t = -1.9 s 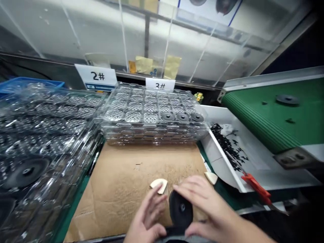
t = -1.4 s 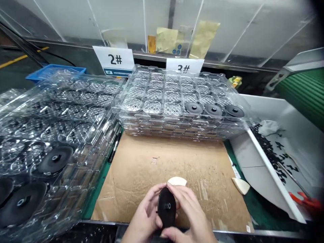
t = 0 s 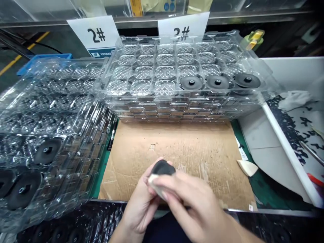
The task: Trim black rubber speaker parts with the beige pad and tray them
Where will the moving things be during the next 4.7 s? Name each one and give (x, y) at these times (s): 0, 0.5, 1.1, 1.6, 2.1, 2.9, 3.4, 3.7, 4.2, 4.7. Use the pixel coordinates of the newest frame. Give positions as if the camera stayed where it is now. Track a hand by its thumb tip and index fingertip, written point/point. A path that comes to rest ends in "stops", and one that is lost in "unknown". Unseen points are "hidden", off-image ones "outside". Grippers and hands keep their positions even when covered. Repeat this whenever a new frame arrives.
black rubber speaker part: (163, 174) (168, 184) (175, 215) (169, 195) (172, 201) outside outside outside (157, 242) (149, 225)
beige wedge-shaped pad: (158, 186) (185, 183) (185, 162) (183, 167) (200, 185) outside (186, 218) (184, 190) outside (179, 184)
left hand: (164, 177)/(165, 161) (163, 195)/(164, 163) (177, 210)/(187, 189) (152, 197)/(167, 176) (165, 217)/(166, 179) outside/(168, 207) outside/(169, 210) outside/(168, 216) unknown
right hand: (167, 185)/(152, 175) (190, 188)/(176, 178) (187, 161)/(176, 155) (186, 170)/(180, 159) (199, 195)/(192, 175) outside (200, 231)/(178, 221) (192, 190)/(184, 179) outside (183, 188)/(170, 179)

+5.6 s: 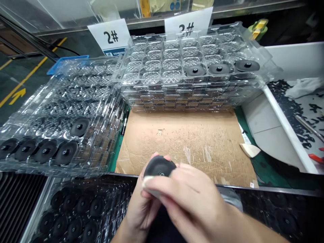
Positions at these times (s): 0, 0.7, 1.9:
black rubber speaker part: (160, 173) (164, 179) (175, 178)
beige wedge-shaped pad: (151, 185) (183, 165) (179, 155)
left hand: (154, 182)/(160, 157) (146, 183)/(163, 160) (180, 193)/(145, 164)
right hand: (170, 194)/(152, 182) (189, 167)/(181, 159) (192, 177)/(186, 162)

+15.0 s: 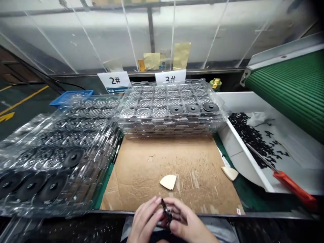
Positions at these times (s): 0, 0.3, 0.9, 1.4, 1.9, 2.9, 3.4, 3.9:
beige wedge-shaped pad: (169, 182) (169, 182) (169, 182) (169, 182) (167, 179) (147, 203) (173, 194) (149, 214)
black rubber speaker part: (167, 213) (175, 207) (159, 196) (153, 196) (150, 189) (150, 193) (159, 197) (170, 230)
right hand: (172, 233)/(160, 204) (179, 217)/(166, 195) (169, 210)/(171, 182) (186, 200)/(180, 187) (169, 183)/(165, 172) (156, 203)/(144, 190) (179, 203)/(165, 190) (168, 203)/(156, 202)

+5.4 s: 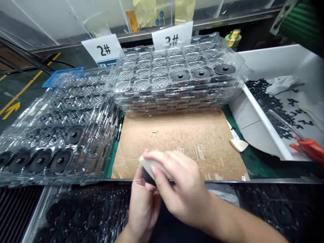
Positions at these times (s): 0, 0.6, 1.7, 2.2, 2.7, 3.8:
beige wedge-shaped pad: (152, 167) (149, 177) (187, 175) (161, 169) (140, 169) (158, 180)
black rubber speaker part: (153, 175) hidden (155, 182) (164, 180) (160, 182) (141, 168)
right hand: (153, 177)/(141, 163) (159, 191)/(143, 181) (189, 171)/(185, 164) (175, 171)/(156, 170) (167, 167)/(149, 162) (161, 173)/(151, 167)

